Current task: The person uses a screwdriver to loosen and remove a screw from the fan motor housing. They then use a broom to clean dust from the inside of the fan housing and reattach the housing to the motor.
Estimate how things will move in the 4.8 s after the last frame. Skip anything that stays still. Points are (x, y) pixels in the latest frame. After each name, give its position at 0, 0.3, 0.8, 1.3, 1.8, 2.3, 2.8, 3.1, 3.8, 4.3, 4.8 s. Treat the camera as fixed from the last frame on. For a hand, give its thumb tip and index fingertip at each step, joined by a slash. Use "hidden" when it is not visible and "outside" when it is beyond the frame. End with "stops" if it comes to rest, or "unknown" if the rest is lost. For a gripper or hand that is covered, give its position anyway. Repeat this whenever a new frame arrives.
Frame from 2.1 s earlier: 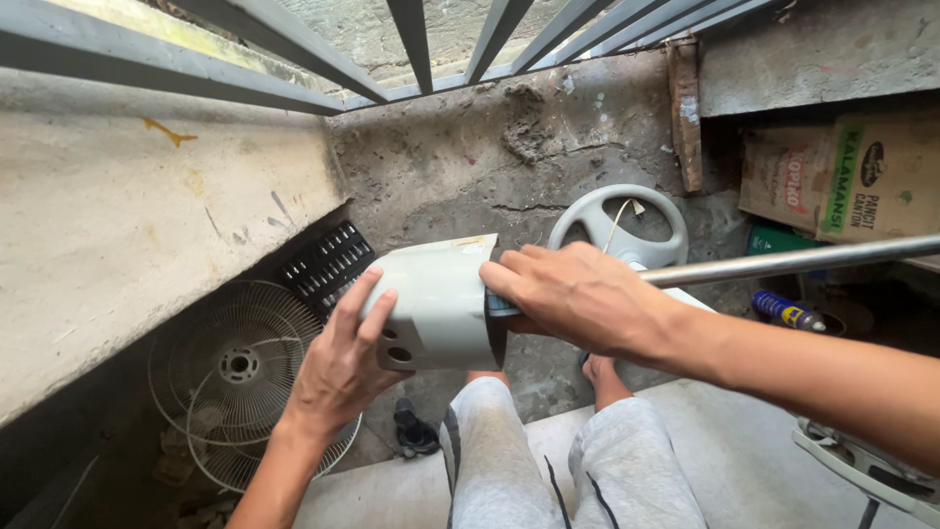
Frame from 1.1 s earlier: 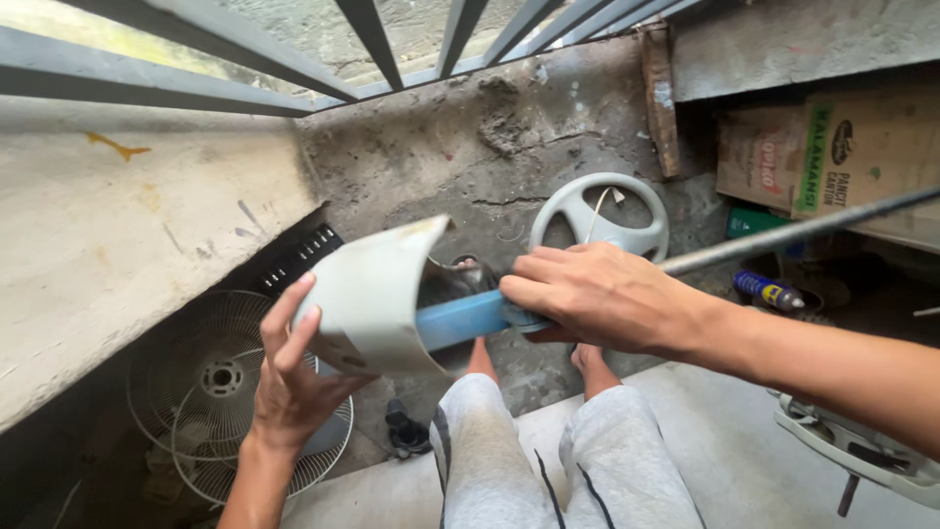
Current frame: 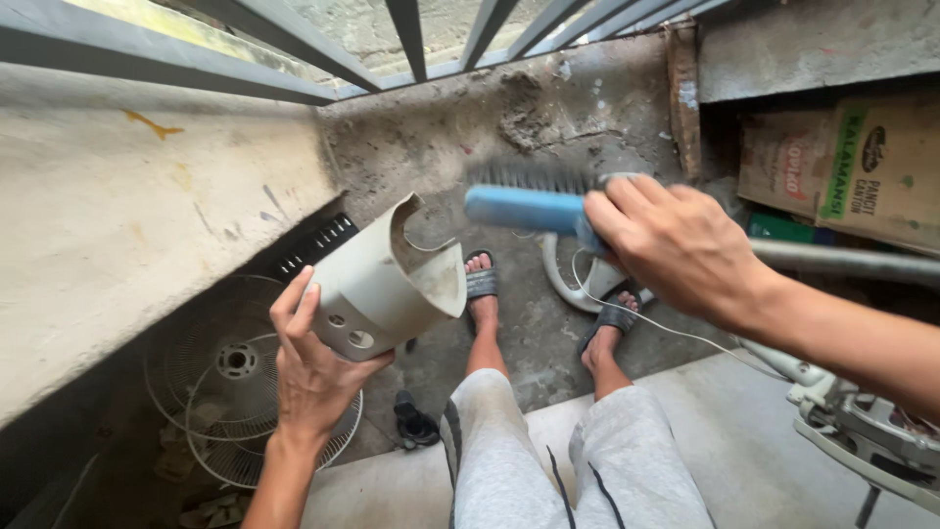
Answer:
light grey plastic motor housing: (385, 282) (398, 328) (383, 319) (405, 331) (408, 332) (429, 353) (390, 347) (397, 346) (411, 348) (459, 363) (461, 375)
blue broom with metal handle: (690, 241) (663, 240) (692, 238) (624, 290) (635, 267) (640, 266) (785, 236) (862, 223) (895, 207) (804, 187) (885, 216)
left hand: (396, 351)/(317, 287) (403, 391)/(321, 316) (406, 381)/(299, 339) (417, 397)/(346, 338) (428, 390)/(331, 335) (433, 421)/(360, 348) (413, 411)/(324, 353) (416, 407)/(333, 349) (416, 415)/(353, 343) (470, 438)/(387, 374) (478, 457)/(402, 389)
right hand: (604, 239)/(611, 220) (561, 262)/(560, 245) (636, 245)/(672, 214) (538, 341)/(519, 319) (532, 275)/(532, 259) (513, 304)/(494, 287) (647, 208)/(642, 185) (721, 214)/(707, 183) (852, 215)/(869, 210) (860, 182)/(861, 175) (900, 348)/(932, 309)

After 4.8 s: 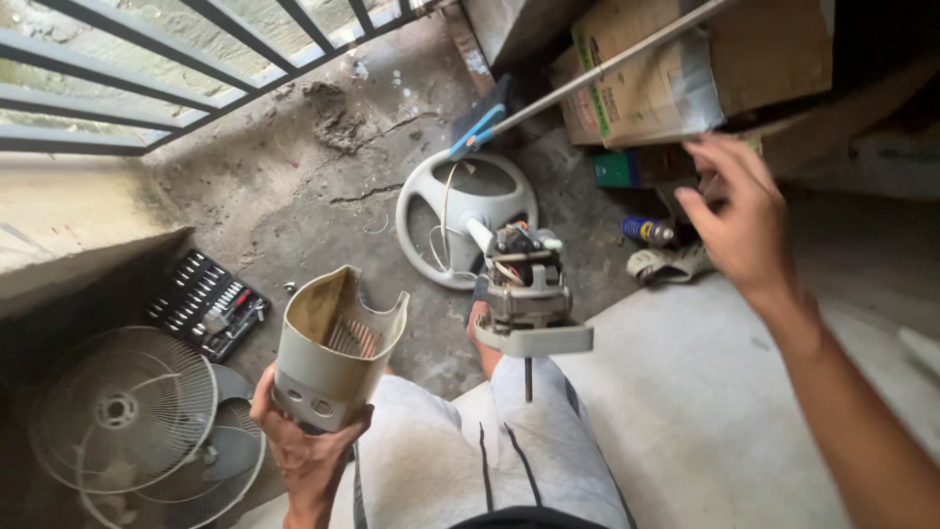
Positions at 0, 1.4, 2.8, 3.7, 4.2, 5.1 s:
light grey plastic motor housing: (335, 350) (533, 186) (529, 287) (578, 304) (586, 329) (589, 327)
white pedestal fan stand with motor: (495, 253) (495, 253) (452, 263) (468, 261) (470, 267) (478, 269)
left hand: (378, 417)/(273, 377) (411, 208)/(377, 130) (503, 416)/(429, 318) (521, 431)/(440, 314) (519, 465)/(445, 333) (529, 462)/(461, 324)
right hand: (687, 195)/(694, 153) (571, 147)/(531, 150) (561, 269)/(553, 229) (624, 305)/(611, 265) (631, 342)/(621, 293) (626, 355)/(626, 290)

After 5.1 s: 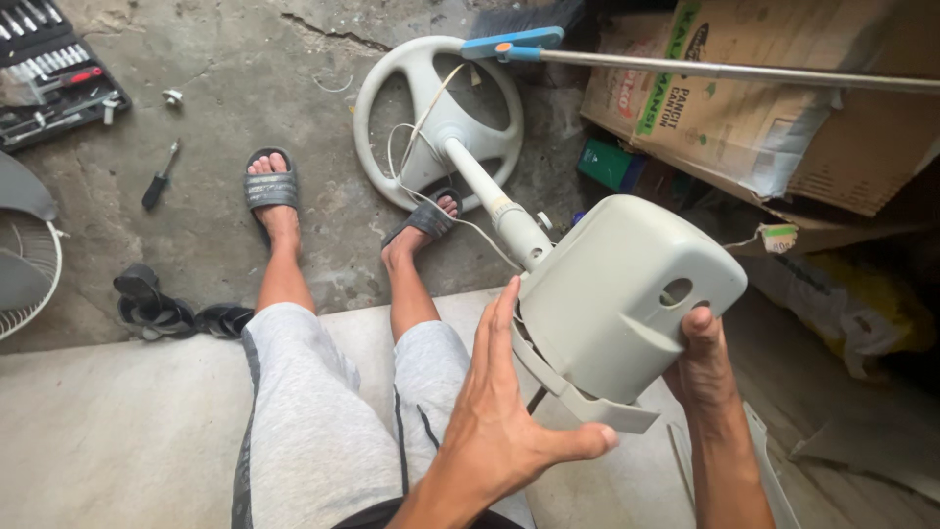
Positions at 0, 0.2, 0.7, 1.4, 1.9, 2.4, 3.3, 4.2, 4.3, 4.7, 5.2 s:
light grey plastic motor housing: (624, 298) (615, 297) (593, 280) (601, 230) (627, 257) (624, 252) (570, 174) (599, 194) (604, 200) (651, 223) (643, 221)
white pedestal fan stand with motor: (508, 220) (502, 218) (508, 208) (548, 197) (610, 182) (641, 168) (641, 168) (641, 168) (641, 168) (653, 144) (561, 126)
left hand: (611, 436)/(501, 277) (612, 414)/(483, 276) (592, 414)/(461, 270) (620, 385)/(464, 274) (592, 254)/(442, 229) (649, 261)/(546, 216) (603, 137)/(540, 146) (653, 195)/(530, 163) (668, 207)/(528, 154) (703, 239)/(571, 124) (664, 259)/(561, 111)
right hand: (702, 321)/(650, 267) (692, 322)/(658, 228) (682, 291)/(631, 197) (706, 207)/(605, 205) (736, 232)/(593, 199) (735, 249)/(597, 200) (649, 279)/(611, 275) (618, 300)/(587, 295) (632, 302)/(584, 291) (731, 360)/(606, 288) (675, 364)/(583, 300)

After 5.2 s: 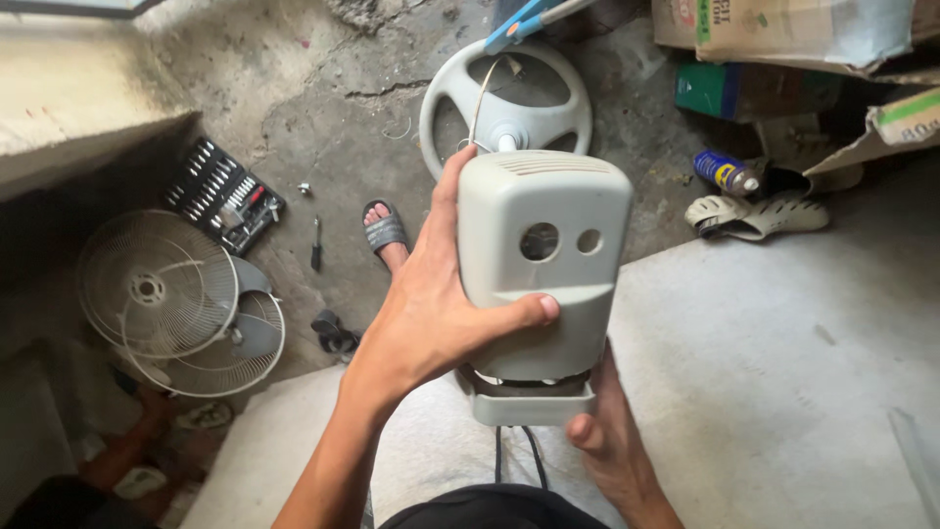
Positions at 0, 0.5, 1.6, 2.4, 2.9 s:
light grey plastic motor housing: (540, 264) (473, 286) (564, 347) (509, 379) (516, 380)
white pedestal fan stand with motor: (507, 144) (384, 193) (366, 297) (391, 287) (401, 285)
left hand: (548, 312)/(459, 145) (461, 340)/(420, 161) (430, 495)/(376, 323) (433, 502)/(402, 332) (447, 506)/(412, 333)
right hand: (577, 421)/(578, 318) (570, 423)/(620, 233) (633, 366)/(626, 298) (540, 399)/(572, 290) (545, 401)/(580, 288)

